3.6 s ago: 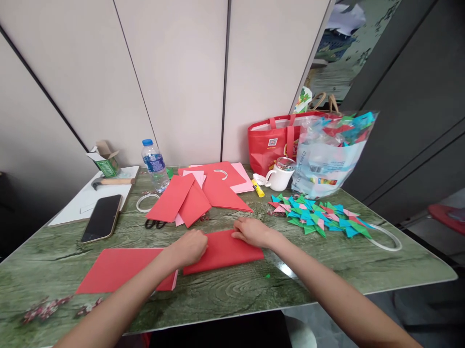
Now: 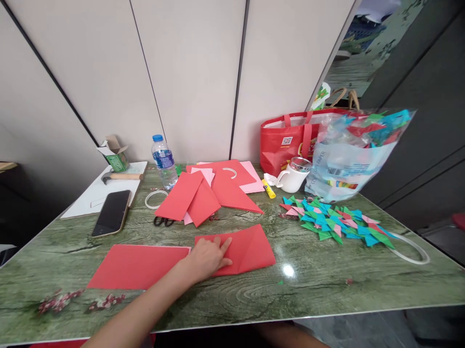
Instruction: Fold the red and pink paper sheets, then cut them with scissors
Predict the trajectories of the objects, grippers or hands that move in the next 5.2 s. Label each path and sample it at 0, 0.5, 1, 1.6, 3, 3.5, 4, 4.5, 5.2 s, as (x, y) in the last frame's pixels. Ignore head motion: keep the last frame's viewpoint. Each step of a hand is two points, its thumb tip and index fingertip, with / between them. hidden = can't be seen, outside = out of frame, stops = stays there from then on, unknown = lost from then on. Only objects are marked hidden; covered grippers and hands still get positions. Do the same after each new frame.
red paper sheet: (236, 251) (237, 252) (238, 251) (236, 251) (234, 254) (234, 253) (233, 255) (231, 257) (229, 210)
left hand: (230, 262)/(230, 240) (231, 263)/(234, 240) (233, 264)/(237, 241) (234, 263)/(232, 234) (231, 279)/(230, 237) (241, 271)/(231, 237) (218, 287)/(218, 244) (204, 298)/(209, 245) (208, 197)/(219, 203)

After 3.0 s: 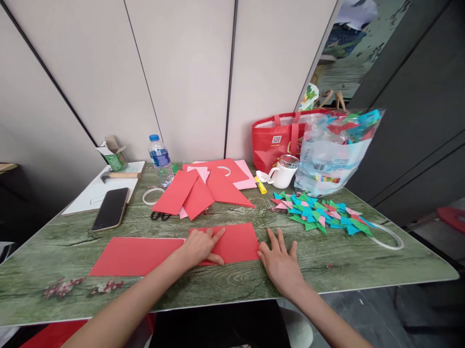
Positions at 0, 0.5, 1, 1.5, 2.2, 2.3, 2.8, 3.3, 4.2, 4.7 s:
red paper sheet: (225, 244) (225, 243) (224, 246) (221, 246) (219, 193) (219, 193) (219, 193) (213, 189) (215, 193) (213, 181)
left hand: (222, 267)/(223, 229) (232, 259)/(224, 230) (210, 274)/(211, 236) (197, 283)/(203, 237) (200, 191)/(211, 197) (200, 193)/(209, 200) (202, 198)/(204, 191) (192, 194)/(190, 192) (191, 196)/(192, 194) (161, 184)/(172, 184)
right hand: (260, 252)/(261, 251) (241, 262)/(230, 251) (240, 261)/(231, 251) (242, 259)/(234, 248) (234, 199)/(231, 206) (232, 202)/(230, 206) (231, 208)/(229, 206) (247, 193)/(237, 195) (244, 197)/(239, 197) (237, 199)/(235, 197)

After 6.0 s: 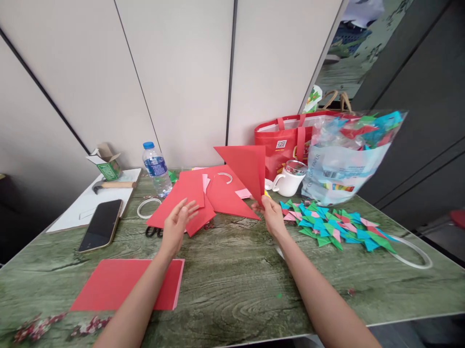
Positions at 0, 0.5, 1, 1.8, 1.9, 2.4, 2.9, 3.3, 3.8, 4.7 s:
red paper sheet: (247, 166) (203, 219) (216, 232) (215, 212) (215, 208) (221, 200) (221, 207) (219, 213) (217, 215) (217, 219)
left hand: (186, 207)/(189, 200) (176, 204)/(189, 199) (196, 229)/(197, 220) (195, 224)/(196, 217) (197, 223)/(202, 215) (203, 218)/(201, 205) (202, 217)/(196, 205) (197, 214)/(195, 209) (199, 214)/(185, 195) (189, 209)/(187, 204)
right hand: (263, 196)/(252, 197) (239, 215)/(236, 221) (241, 221)/(234, 218) (244, 226)/(239, 216) (244, 219)/(242, 217) (245, 209)/(244, 205) (247, 210)/(249, 198) (247, 208)/(244, 208) (244, 212)/(251, 191) (243, 211)/(246, 200)

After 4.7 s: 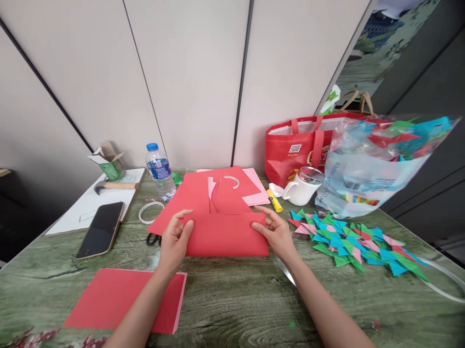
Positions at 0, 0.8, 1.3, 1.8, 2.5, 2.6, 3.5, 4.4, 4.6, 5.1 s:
left hand: (194, 221)/(192, 213) (195, 222)/(193, 213) (196, 223)/(192, 218) (196, 223)/(192, 216) (195, 222)/(191, 216) (195, 222)/(191, 216) (194, 221)/(191, 216) (193, 222)/(192, 216) (193, 222)/(192, 217) (195, 227)/(195, 230)
right hand: (254, 225)/(256, 211) (254, 225)/(254, 216) (254, 225)/(254, 217) (254, 224)/(254, 217) (258, 223)/(260, 214) (258, 223)/(260, 215) (261, 220)/(261, 215) (261, 220)/(261, 216) (261, 220)/(261, 216) (270, 227)/(273, 228)

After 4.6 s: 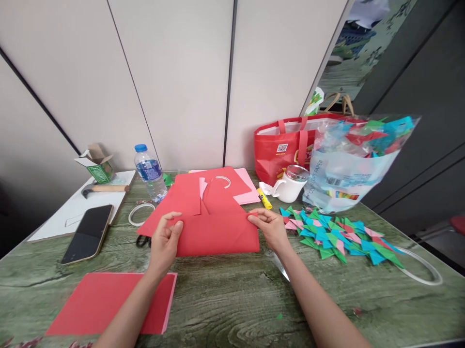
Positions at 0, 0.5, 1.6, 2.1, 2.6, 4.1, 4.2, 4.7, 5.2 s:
red paper sheet: (217, 234) (218, 230) (219, 263) (219, 259) (220, 259) (220, 256) (220, 256) (223, 267) (225, 270)
left hand: (182, 222)/(181, 217) (183, 226)/(183, 230) (181, 288)/(184, 304) (201, 274)/(213, 258) (208, 269)/(220, 247) (203, 264)/(213, 245) (203, 263)/(211, 243) (206, 273)/(213, 253) (203, 273)/(195, 253)
right hand: (249, 217)/(249, 214) (257, 223)/(259, 225) (263, 272)/(255, 276) (236, 268)/(240, 259) (240, 265)/(238, 260) (252, 244)/(246, 229) (252, 244)/(247, 229) (228, 256)/(219, 244) (219, 266)/(213, 249)

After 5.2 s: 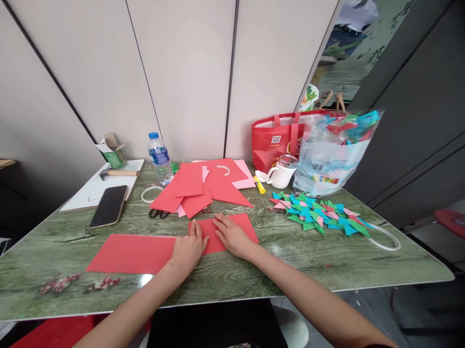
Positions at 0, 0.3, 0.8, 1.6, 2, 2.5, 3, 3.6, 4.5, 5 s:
red paper sheet: (222, 234) (219, 236) (222, 237) (191, 164) stops
red paper sheet: (224, 189) (224, 189) (224, 189) (223, 188) (237, 175) (198, 188) (202, 199) (216, 213) (218, 199) (218, 204)
left hand: (204, 237)/(197, 224) (198, 239)/(192, 225) (191, 236)/(189, 223) (193, 202)/(193, 192) (197, 197)/(198, 193) (168, 184)/(183, 176) (184, 193)/(184, 186) (197, 206)/(201, 200) (196, 199)/(204, 198) (192, 191)/(194, 184)
right hand: (217, 232)/(212, 221) (235, 223)/(228, 217) (242, 222)/(242, 222) (234, 204)/(236, 188) (248, 190)/(252, 179) (227, 203)/(225, 189) (235, 200)/(227, 197) (235, 207)/(232, 198) (244, 196)/(243, 194) (242, 197)/(247, 191)

